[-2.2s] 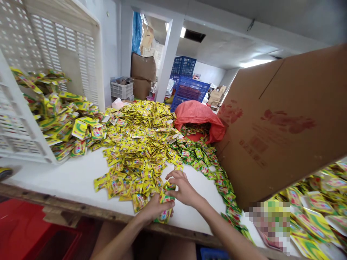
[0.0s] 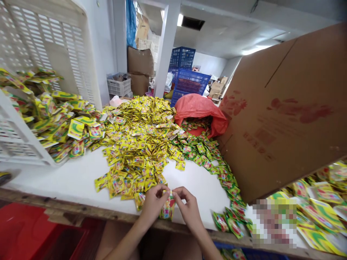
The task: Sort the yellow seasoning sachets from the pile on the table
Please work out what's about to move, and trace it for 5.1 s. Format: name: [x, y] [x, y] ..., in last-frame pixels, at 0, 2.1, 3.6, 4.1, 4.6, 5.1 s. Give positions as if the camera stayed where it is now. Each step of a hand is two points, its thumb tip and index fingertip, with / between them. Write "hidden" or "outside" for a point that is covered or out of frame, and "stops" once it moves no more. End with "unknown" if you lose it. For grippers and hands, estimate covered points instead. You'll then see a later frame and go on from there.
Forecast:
yellow-green printed pouch: [95, 131] [105, 139] [167, 195] [165, 197] [164, 200] [164, 204]
small green and yellow sachets: hidden hidden [182, 175] [178, 183] [176, 187] [179, 183]
left hand: [169, 190]/[171, 192] [110, 142]/[93, 133] [173, 198]/[171, 191] [171, 202]/[169, 191] [172, 205]/[168, 194] [171, 204]/[169, 201]
right hand: [174, 192]/[173, 194] [193, 156]/[200, 153] [185, 176]/[181, 170] [181, 184]/[177, 182] [175, 188]/[172, 191] [182, 183]/[181, 180]

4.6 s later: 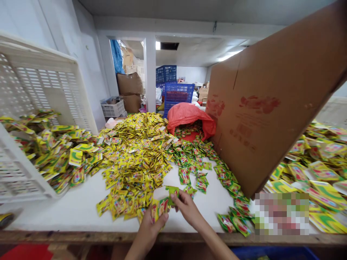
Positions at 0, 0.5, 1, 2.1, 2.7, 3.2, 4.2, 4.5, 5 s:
yellow-green printed pouch: [160, 209] [162, 212] [166, 213] [172, 217] stops
small green and yellow sachets: [172, 194] [172, 189] [169, 195] [171, 200] stops
left hand: [168, 212]/[166, 203] [168, 212]/[168, 210] [174, 218]/[172, 213] [177, 210]/[177, 201] [176, 211]/[176, 202] [176, 209]/[173, 197] [178, 213]/[176, 201] [176, 212]/[173, 198] [176, 210]/[174, 196]
right hand: [171, 196]/[170, 200] [174, 189]/[174, 186] [171, 196]/[170, 191] [174, 202]/[173, 196] [174, 202]/[173, 199] [174, 205]/[174, 207] [177, 199]/[173, 196] [177, 199]/[172, 195] [171, 199]/[168, 194]

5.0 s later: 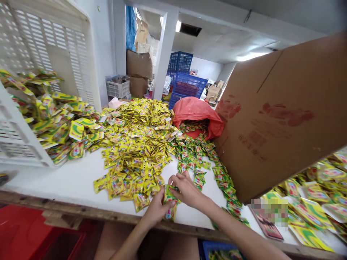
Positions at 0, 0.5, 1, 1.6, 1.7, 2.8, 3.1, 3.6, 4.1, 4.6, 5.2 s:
yellow-green printed pouch: [170, 209] [171, 207] [172, 205] hidden hidden [180, 222] [174, 206] [171, 204] [175, 207] stops
right hand: [173, 190]/[171, 185] [173, 190]/[170, 187] [176, 195]/[174, 194] [173, 201]/[176, 201] [173, 198]/[178, 199] [184, 237]/[181, 238] [191, 208]/[189, 195] [178, 199]/[176, 202] [183, 205]/[184, 193] [182, 196]/[179, 192] [180, 196]/[178, 193]

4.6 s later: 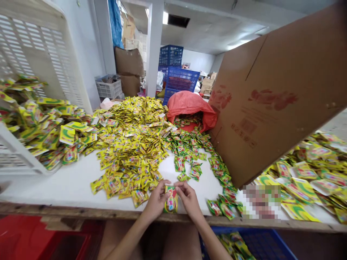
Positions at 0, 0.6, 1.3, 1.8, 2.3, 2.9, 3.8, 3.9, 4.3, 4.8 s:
yellow-green printed pouch: [171, 199] [172, 199] [172, 198] [174, 194] [214, 206] hidden hidden hidden hidden hidden
yellow-green printed pouch: hidden hidden hidden hidden hidden hidden [165, 132] [165, 139] [164, 189] [160, 187]
left hand: [171, 193]/[171, 183] [172, 187]/[174, 186] [173, 189]/[175, 186] [174, 194]/[174, 183] [170, 191]/[166, 178] [164, 189]/[164, 185] unknown
right hand: [177, 188]/[175, 184] [176, 188]/[174, 186] [177, 190]/[174, 187] [177, 191]/[176, 185] [222, 201]/[215, 194] [174, 182]/[171, 181] [169, 131]/[168, 132] [173, 136]/[171, 138] [170, 166]/[167, 168] [184, 179]/[188, 178]

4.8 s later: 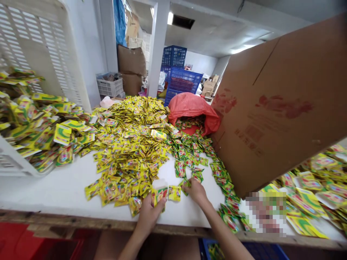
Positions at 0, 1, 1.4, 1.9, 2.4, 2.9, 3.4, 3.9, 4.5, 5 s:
yellow-green printed pouch: [160, 196] [160, 197] [162, 202] [163, 202] [165, 205] [165, 207] [161, 202] [159, 206] [162, 207] [164, 206]
small yellow sachet: [175, 193] [172, 194] [176, 194] [176, 194] [181, 183] [172, 189] [180, 188] [177, 199] [175, 189] [170, 183]
small green sachet: [186, 186] [178, 192] [181, 189] [179, 189] [176, 185] [174, 187] [178, 187] [178, 197] hidden hidden
left hand: [167, 197]/[165, 194] [165, 193]/[166, 191] [167, 195]/[169, 193] [168, 198]/[170, 193] [172, 204]/[170, 202] [172, 203]/[171, 200] [167, 197]/[167, 193] [160, 196]/[165, 190] [165, 198]/[168, 194] [172, 206]/[171, 204]
right hand: [185, 186]/[189, 185] [177, 193]/[179, 191] [182, 187]/[185, 184] [176, 192]/[181, 191] [181, 186]/[180, 183] [171, 190]/[171, 187] [179, 188]/[180, 185] [181, 195]/[180, 193] [175, 187]/[176, 184] [173, 183]/[169, 182]

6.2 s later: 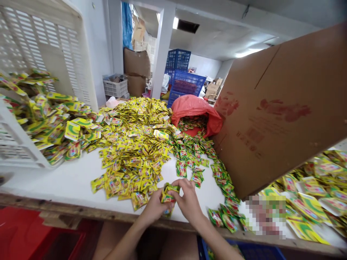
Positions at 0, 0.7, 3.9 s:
yellow pouch with green arc: [72, 131] [72, 131] [87, 161]
left hand: [174, 203]/[174, 194] [173, 198]/[172, 189] [89, 148]/[91, 145]
right hand: [172, 189]/[172, 188] [178, 197]/[180, 190] [158, 177]/[157, 175]

